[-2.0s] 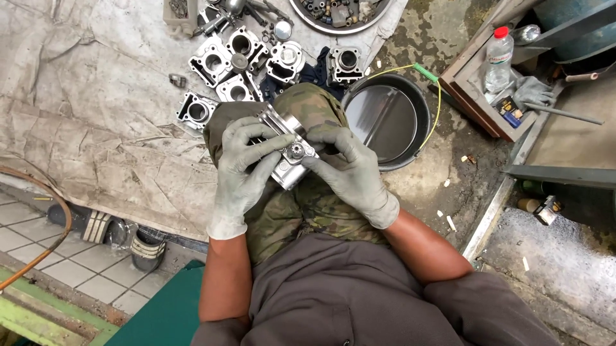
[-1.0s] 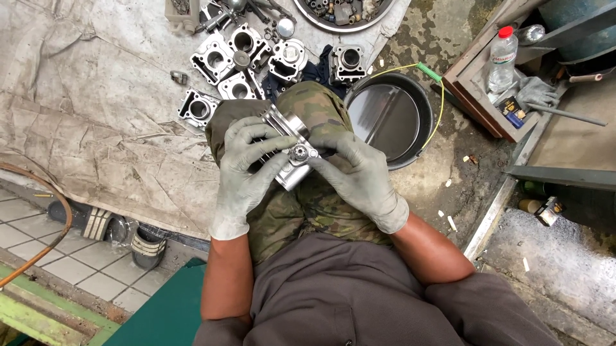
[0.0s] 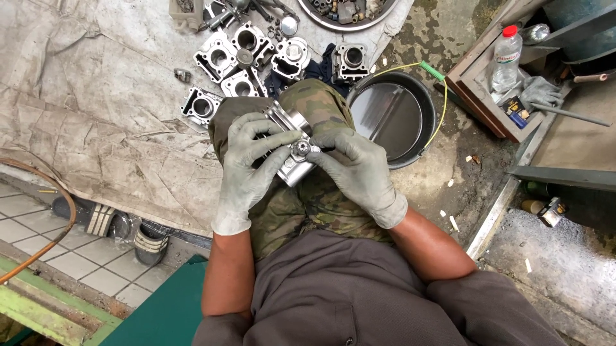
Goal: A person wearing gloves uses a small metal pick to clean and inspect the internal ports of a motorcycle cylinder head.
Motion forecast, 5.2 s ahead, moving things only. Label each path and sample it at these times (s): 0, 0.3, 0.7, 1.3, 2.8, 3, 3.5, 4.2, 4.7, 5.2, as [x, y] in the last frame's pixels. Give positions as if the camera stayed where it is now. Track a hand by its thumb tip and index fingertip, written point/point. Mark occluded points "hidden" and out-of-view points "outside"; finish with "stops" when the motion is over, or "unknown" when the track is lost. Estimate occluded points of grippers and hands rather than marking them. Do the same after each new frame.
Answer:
finned silver motorcycle cylinder: [288, 146] [288, 145] [291, 151] [283, 124] [282, 130] stops
left hand: [288, 149]/[294, 133] [290, 147]/[293, 130] [291, 149]/[291, 132] [276, 113]/[277, 97] [280, 120]/[278, 95] [280, 124]/[280, 97] [276, 121]/[282, 105] [284, 130]/[280, 99] [282, 126]/[283, 106] [282, 129]/[282, 105]
right hand: [305, 149]/[312, 144] [305, 146]/[312, 134] [283, 198]/[318, 131] [276, 163]/[305, 101] [298, 125]/[302, 103] [293, 134]/[296, 113] [293, 130]/[295, 112] [295, 130]/[298, 109] [298, 124]/[298, 109] [296, 128]/[297, 109]

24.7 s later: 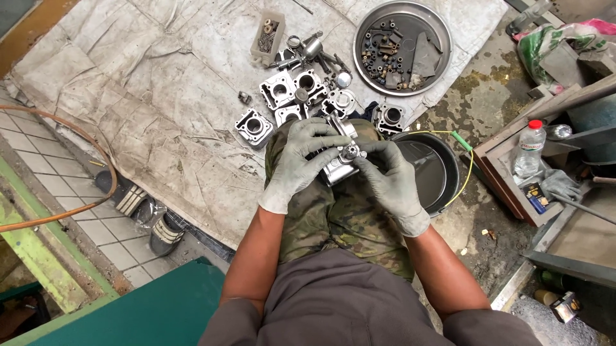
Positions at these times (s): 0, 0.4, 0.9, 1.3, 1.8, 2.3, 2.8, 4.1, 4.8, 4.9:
finned silver motorcycle cylinder: [335, 151] [335, 151] [338, 150] [336, 147] [329, 146] [288, 153] [299, 157] [297, 157] [291, 157] [290, 157]
left hand: [340, 152]/[345, 138] [340, 153]/[344, 135] [341, 151]/[344, 135] [340, 149]/[342, 131] [330, 146]/[326, 127] [290, 150]/[285, 135] [301, 156]/[298, 139] [298, 156]/[303, 141] [292, 156]/[295, 143] [293, 157]/[292, 143]
right hand: [356, 155]/[363, 142] [354, 156]/[358, 143] [332, 179]/[374, 128] [325, 180]/[373, 131] [315, 178]/[362, 127] [283, 188]/[316, 130] [312, 170]/[324, 138] [313, 159]/[315, 149] [306, 161]/[306, 149] [307, 160]/[305, 148]

